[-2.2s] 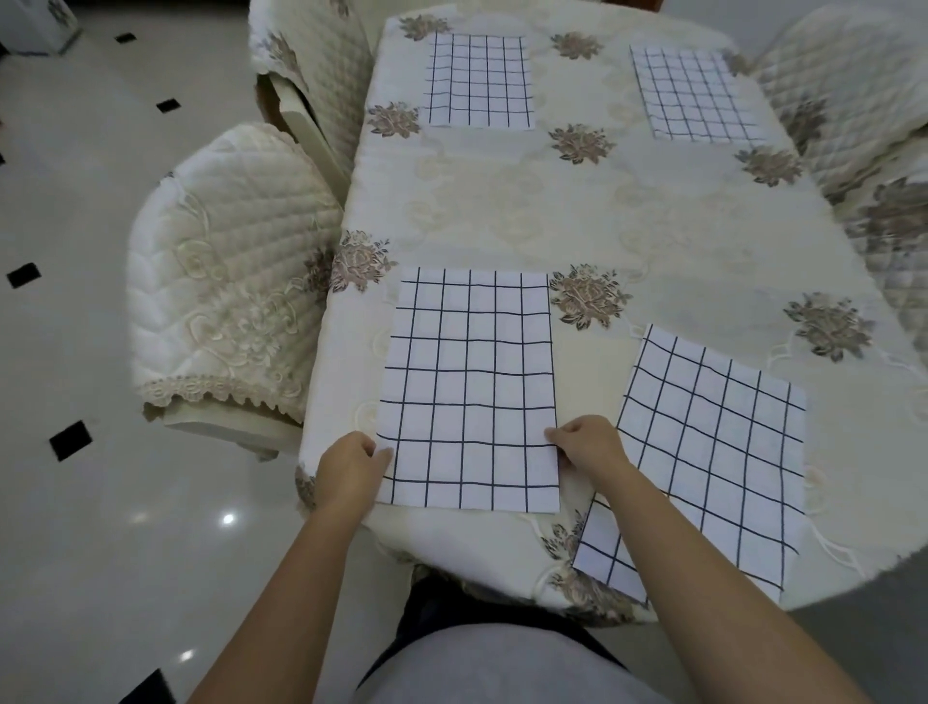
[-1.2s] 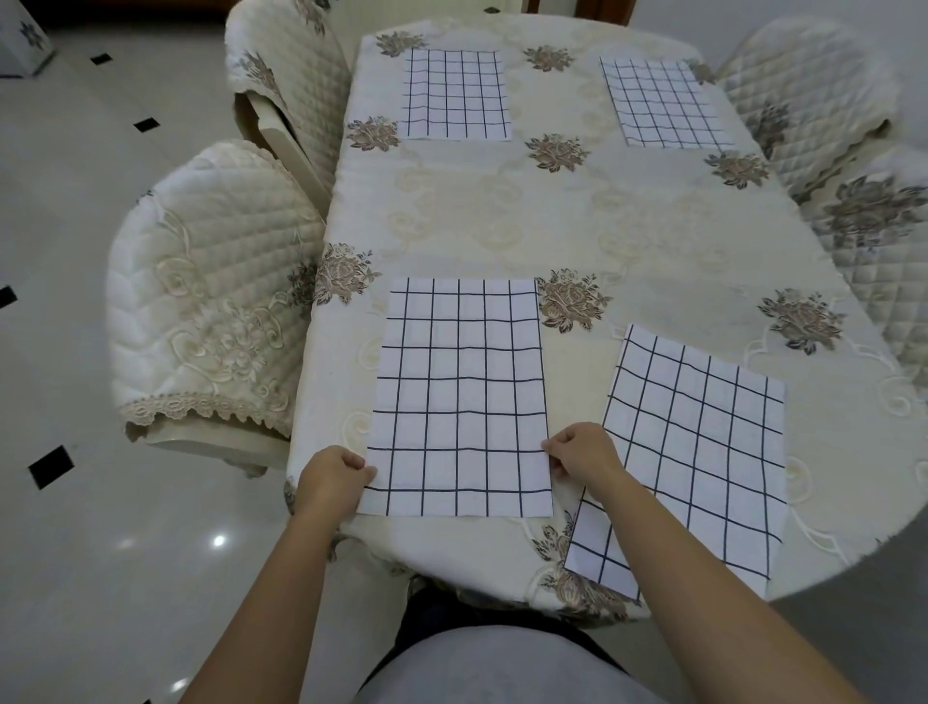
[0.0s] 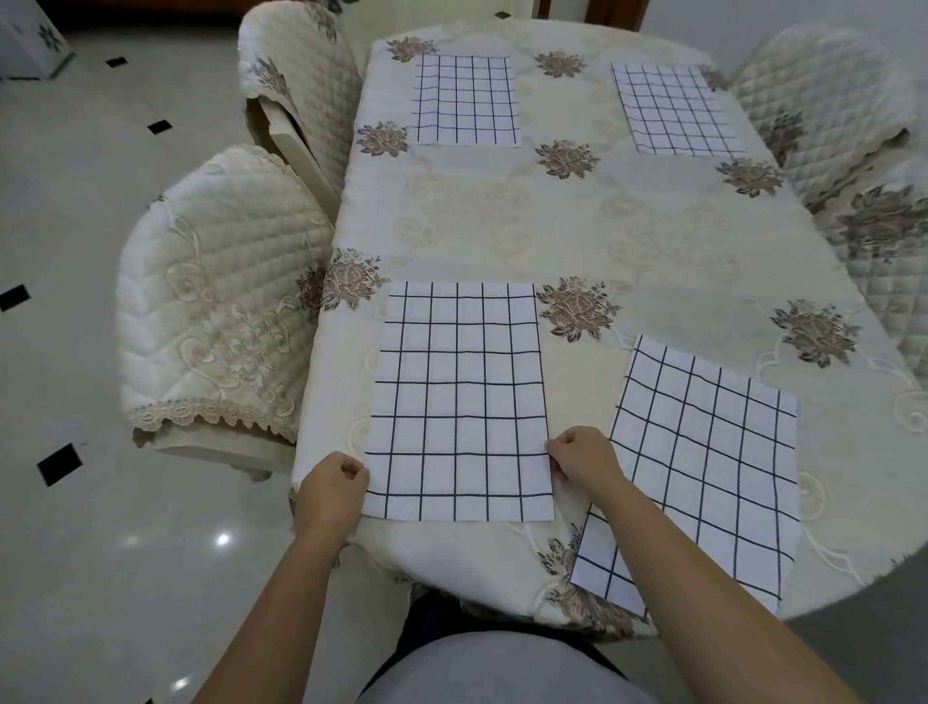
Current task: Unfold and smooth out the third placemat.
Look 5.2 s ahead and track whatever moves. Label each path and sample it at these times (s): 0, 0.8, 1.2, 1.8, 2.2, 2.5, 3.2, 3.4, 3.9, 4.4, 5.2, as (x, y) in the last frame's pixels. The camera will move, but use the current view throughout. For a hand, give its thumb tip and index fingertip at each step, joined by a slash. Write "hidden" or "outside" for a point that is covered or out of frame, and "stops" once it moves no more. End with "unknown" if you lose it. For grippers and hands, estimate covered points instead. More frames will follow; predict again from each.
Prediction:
left hand: (361, 469)/(363, 473) (439, 457)/(449, 433) (449, 463)/(447, 433) (409, 430)/(402, 414) (452, 373)/(445, 349) (455, 378)/(447, 365) (453, 331)/(449, 314) (432, 305)/(423, 285) (381, 328)/(367, 308) (392, 413)/(360, 377) (432, 508)/(383, 414)
right hand: (551, 447)/(555, 461) (467, 454)/(458, 439) (468, 447)/(472, 424) (517, 425)/(529, 407) (465, 380)/(477, 364) (484, 354)/(511, 331) (480, 317)/(487, 294) (504, 306)/(514, 283) (547, 325)/(557, 301) (546, 404)/(561, 386) (541, 416)/(543, 428)

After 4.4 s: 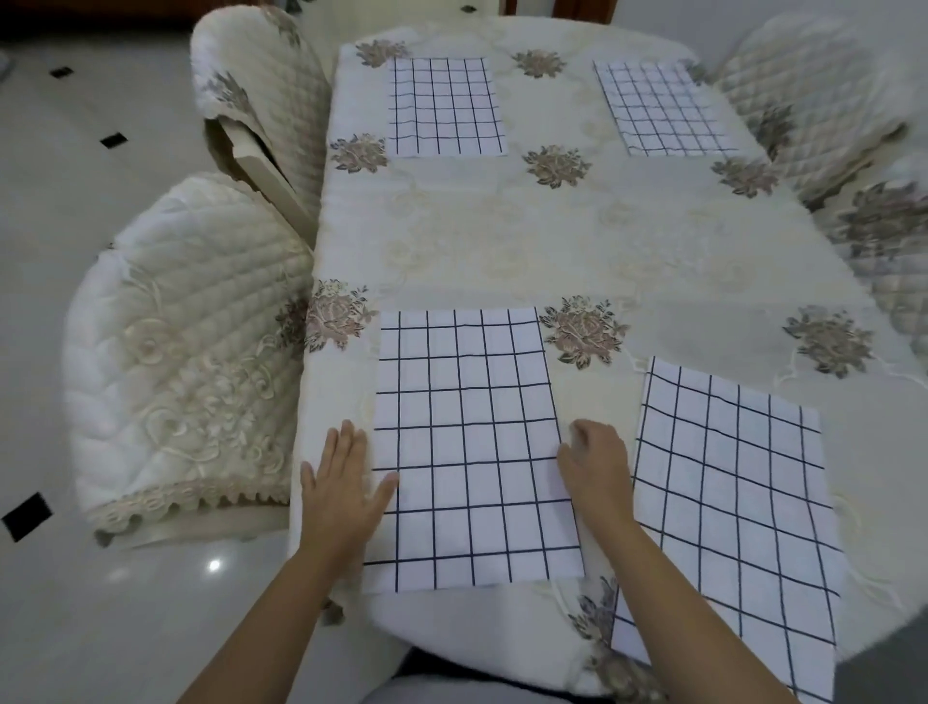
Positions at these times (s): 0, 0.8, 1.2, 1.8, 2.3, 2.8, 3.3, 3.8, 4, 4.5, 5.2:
white placemat with black grid: (465, 440) (468, 433) (464, 401) (469, 379) (473, 382) (471, 386) (469, 381) (470, 388) (466, 391) stops
left hand: (398, 474)/(356, 425) (450, 580)/(385, 467) (445, 511)/(386, 420) (443, 437)/(404, 382) (364, 468)/(368, 450) (389, 464)/(376, 471) (409, 411)/(411, 418) (481, 373)/(478, 358) (471, 358)/(463, 337) (448, 314)/(447, 306) (417, 284)/(406, 266)
right hand: (562, 443)/(575, 419) (558, 456)/(562, 473) (555, 420)/(562, 432) (555, 403)/(566, 416) (558, 413)/(562, 428) (552, 419)/(566, 438) (558, 395)/(559, 404) (496, 373)/(497, 349) (498, 347)/(511, 334) (505, 311)/(507, 301) (522, 284)/(530, 263)

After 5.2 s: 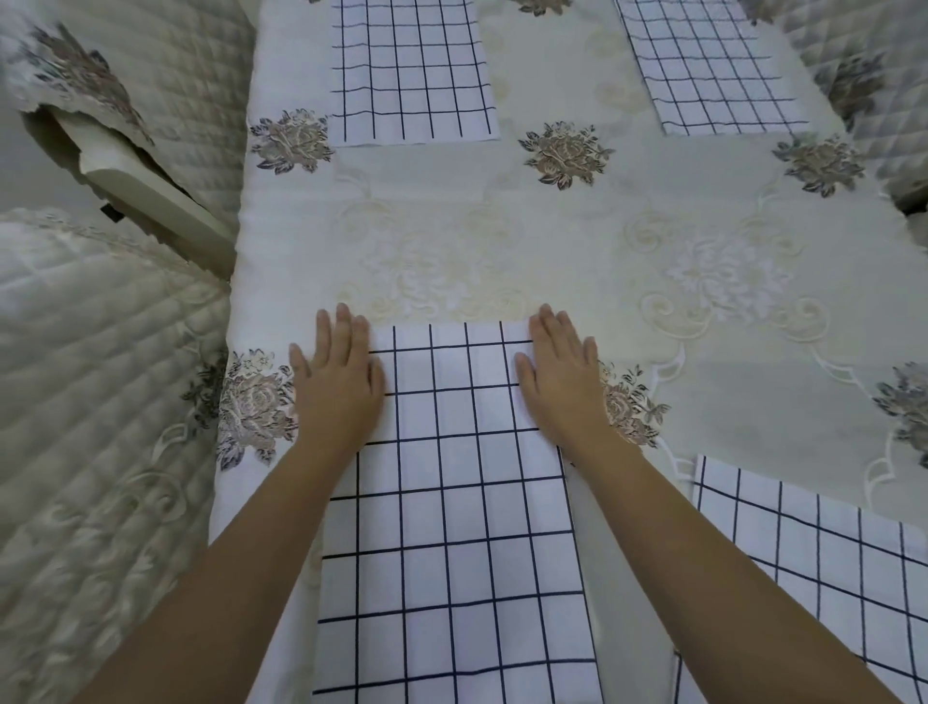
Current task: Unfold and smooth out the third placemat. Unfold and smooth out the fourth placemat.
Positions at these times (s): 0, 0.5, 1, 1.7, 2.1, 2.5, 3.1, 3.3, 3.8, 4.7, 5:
white placemat with black grid: (812, 634) (812, 634) (812, 634) (812, 634) (812, 634) (812, 634) (738, 665) (736, 661) (699, 641) (758, 584) (851, 489)
left hand: (374, 356)/(360, 319) (405, 369)/(387, 324) (458, 479)/(450, 432) (458, 601)/(447, 546) (388, 627)/(379, 567) (558, 694)/(557, 628) (716, 664)/(666, 609) (708, 654)/(709, 665) (653, 632)/(661, 655) (718, 610)/(761, 623) (833, 509)/(880, 500)
right hand: (521, 350)/(533, 311) (519, 354)/(528, 309) (474, 480)/(473, 435) (481, 591)/(487, 536) (566, 622)/(584, 547) (670, 640)/(642, 599) outside (922, 669)/outside (899, 697)/outside outside outside

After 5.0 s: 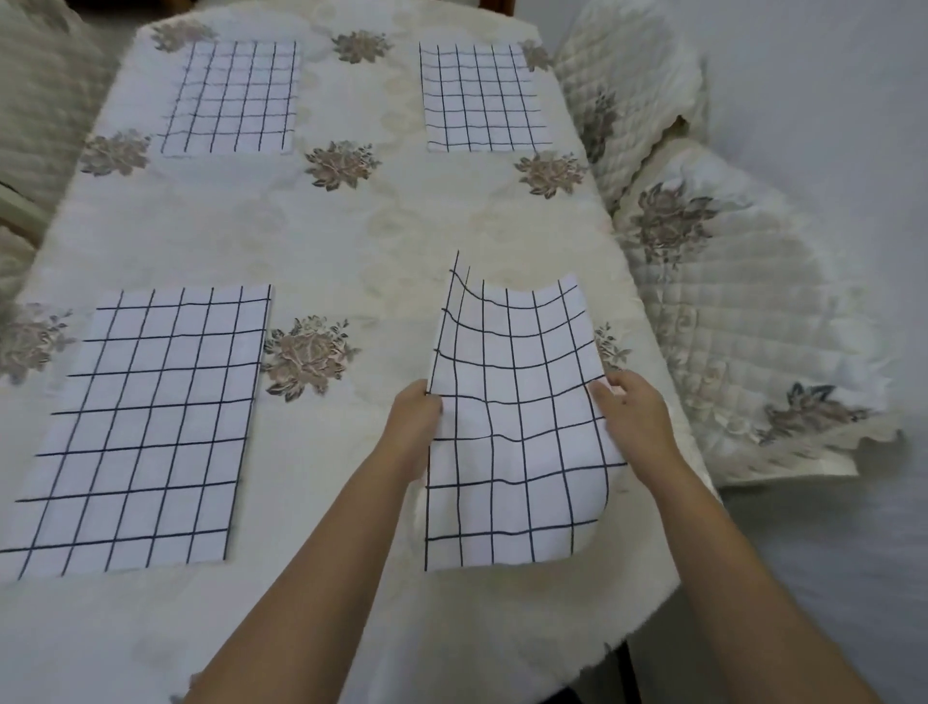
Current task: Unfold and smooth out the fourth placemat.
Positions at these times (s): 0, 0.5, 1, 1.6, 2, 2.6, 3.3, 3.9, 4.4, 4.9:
white placemat with black grid: (516, 421) (507, 394) (488, 394) (498, 397) stops
left hand: (431, 414)/(451, 402) (425, 413)/(433, 410) (393, 417)/(396, 401) (397, 421)/(403, 402) (416, 427)/(401, 408) (447, 487)/(426, 445) (466, 529)/(432, 438) (448, 459)/(432, 418) (425, 435)/(409, 397) (433, 422)/(409, 395)
right hand: (592, 378)/(588, 385) (567, 404)/(573, 370) (557, 410)/(554, 410) (592, 406)/(595, 422) (577, 399)/(580, 409) (485, 540)/(461, 456) (495, 539)/(468, 460) (484, 445)/(492, 404) (509, 405)/(525, 372) (516, 383)/(521, 350)

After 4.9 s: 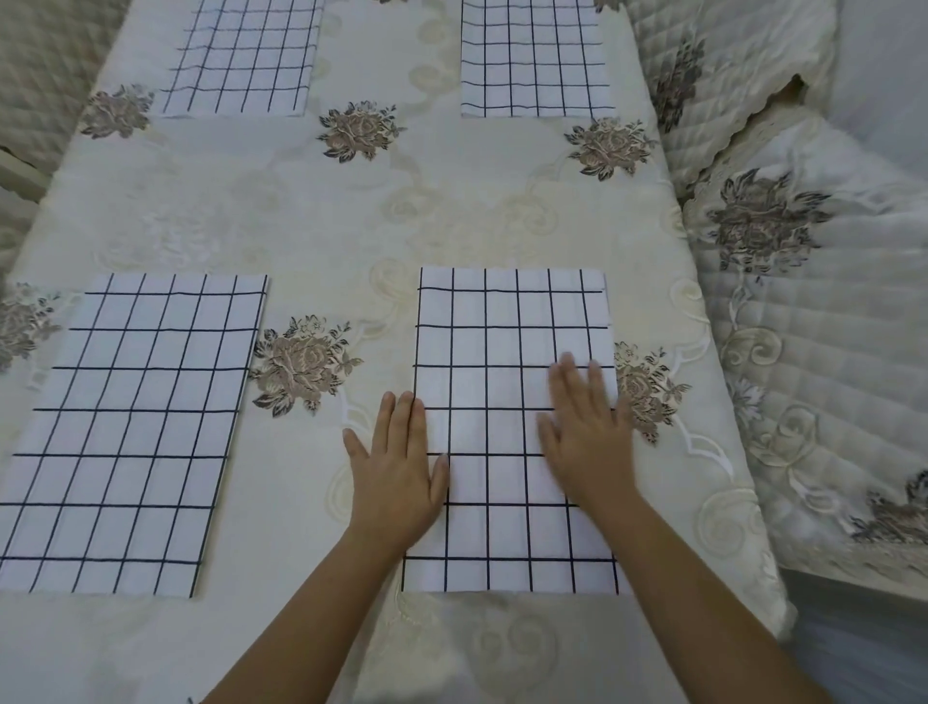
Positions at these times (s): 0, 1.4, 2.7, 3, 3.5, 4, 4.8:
left hand: (438, 455)/(414, 415) (438, 295)/(426, 254) (463, 495)/(452, 447) (435, 522)/(430, 468) (365, 607)/(365, 531) (243, 650)/(253, 579) (206, 579)/(193, 493)
right hand: (540, 415)/(551, 372) (494, 299)/(498, 261) (492, 493)/(506, 446) (540, 514)/(552, 466) (557, 564)/(622, 508) (342, 664)/(396, 582) (388, 592)/(424, 528)

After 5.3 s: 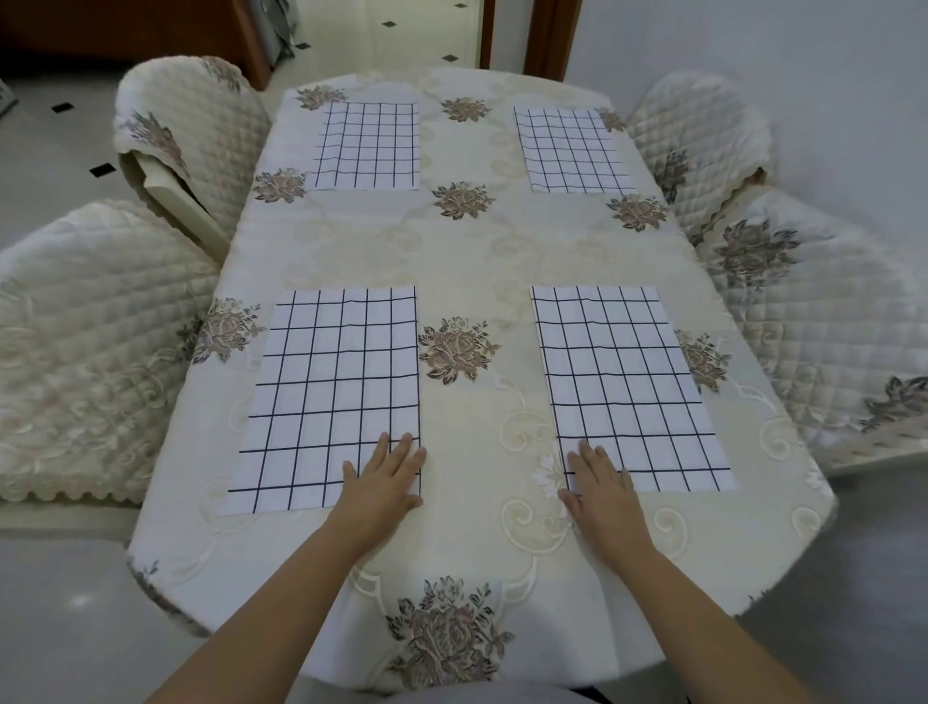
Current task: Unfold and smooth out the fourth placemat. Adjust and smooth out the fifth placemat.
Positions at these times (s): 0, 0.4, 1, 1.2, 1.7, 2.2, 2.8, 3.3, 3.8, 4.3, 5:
left hand: (418, 490)/(421, 441) (405, 509)/(416, 478) (401, 514)/(405, 478) (378, 493)/(372, 488) (302, 574)/(360, 495) (322, 561)/(369, 479) (182, 526)/(203, 503) outside outside outside outside
right hand: (560, 483)/(571, 451) (563, 496)/(568, 489) (566, 485)/(565, 457) (562, 481)/(565, 447) (565, 483)/(566, 447) (561, 476)/(566, 442) (305, 479)/(274, 489) outside outside outside outside

